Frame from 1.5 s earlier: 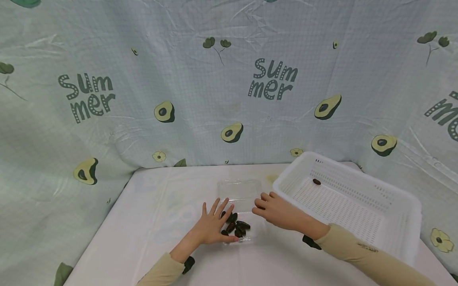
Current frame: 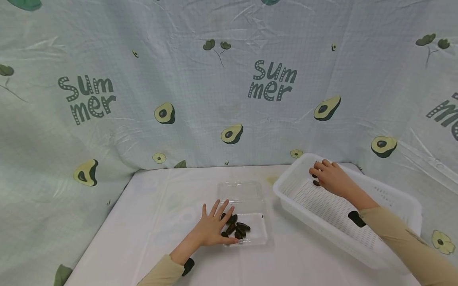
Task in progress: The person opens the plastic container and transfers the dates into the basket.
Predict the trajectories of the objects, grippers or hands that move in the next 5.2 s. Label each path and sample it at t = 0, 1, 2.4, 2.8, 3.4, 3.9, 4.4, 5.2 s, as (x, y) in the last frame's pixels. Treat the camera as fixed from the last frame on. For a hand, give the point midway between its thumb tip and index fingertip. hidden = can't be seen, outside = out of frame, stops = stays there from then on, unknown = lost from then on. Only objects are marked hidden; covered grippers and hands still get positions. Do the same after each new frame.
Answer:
right hand: (312, 176) (310, 177) (308, 177) (298, 178) (276, 194) (251, 215) (244, 223) (240, 225)

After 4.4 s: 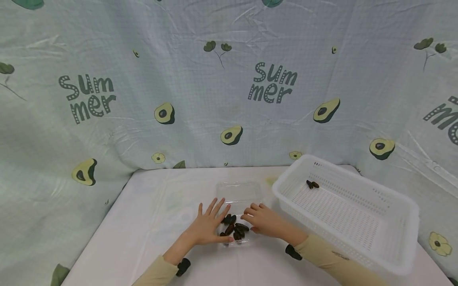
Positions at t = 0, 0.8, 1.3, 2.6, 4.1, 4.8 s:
dark brown date: (243, 227) (242, 227) (242, 227) (243, 224) (278, 199) (314, 179)
right hand: (243, 224) (239, 226) (237, 228) (241, 224) (277, 201) (312, 180)

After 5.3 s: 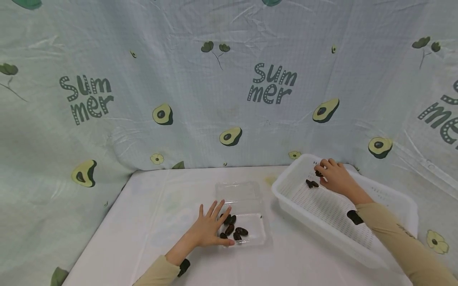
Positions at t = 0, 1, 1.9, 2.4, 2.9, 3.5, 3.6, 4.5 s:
dark brown date: (318, 173) (314, 178) (322, 196) stops
right hand: (315, 174) (312, 178) (312, 176) (305, 176) (291, 190) (262, 216) (258, 219) (239, 231)

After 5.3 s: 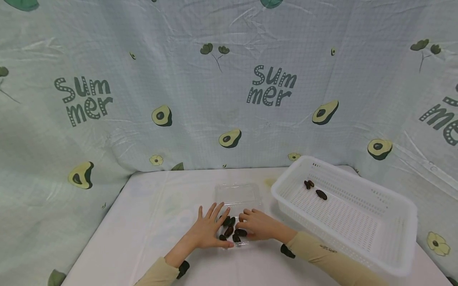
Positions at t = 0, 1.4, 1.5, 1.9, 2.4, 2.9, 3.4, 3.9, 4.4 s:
dark brown date: (241, 233) (244, 229) (245, 228) (252, 225) (270, 213) (291, 200) (312, 183) (317, 176) (315, 179)
right hand: (238, 233) (242, 228) (242, 227) (249, 224) (268, 214) (290, 200) (309, 183) (315, 177) (313, 179)

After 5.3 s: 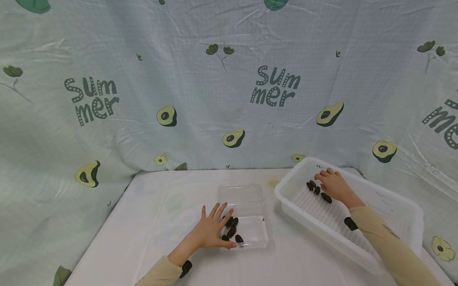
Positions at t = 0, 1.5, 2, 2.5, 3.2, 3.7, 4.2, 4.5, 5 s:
dark brown date: (235, 222) (235, 222) (235, 222) (235, 222) (236, 231) (238, 233) (241, 230) (249, 227) (269, 213)
right hand: (316, 182) (265, 214) (243, 231) (233, 230) (231, 232) (234, 234) (237, 231) (245, 228) (266, 213)

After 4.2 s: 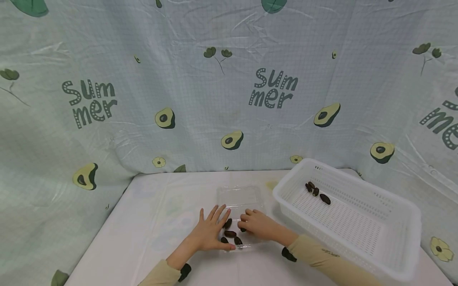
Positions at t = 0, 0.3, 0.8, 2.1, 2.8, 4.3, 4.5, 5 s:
dark brown date: (243, 229) (250, 226) (270, 211) (328, 173) (322, 185) hidden hidden (322, 194)
right hand: (240, 229) (248, 226) (269, 210) (324, 176) (320, 187) (301, 181) (291, 187) (263, 210)

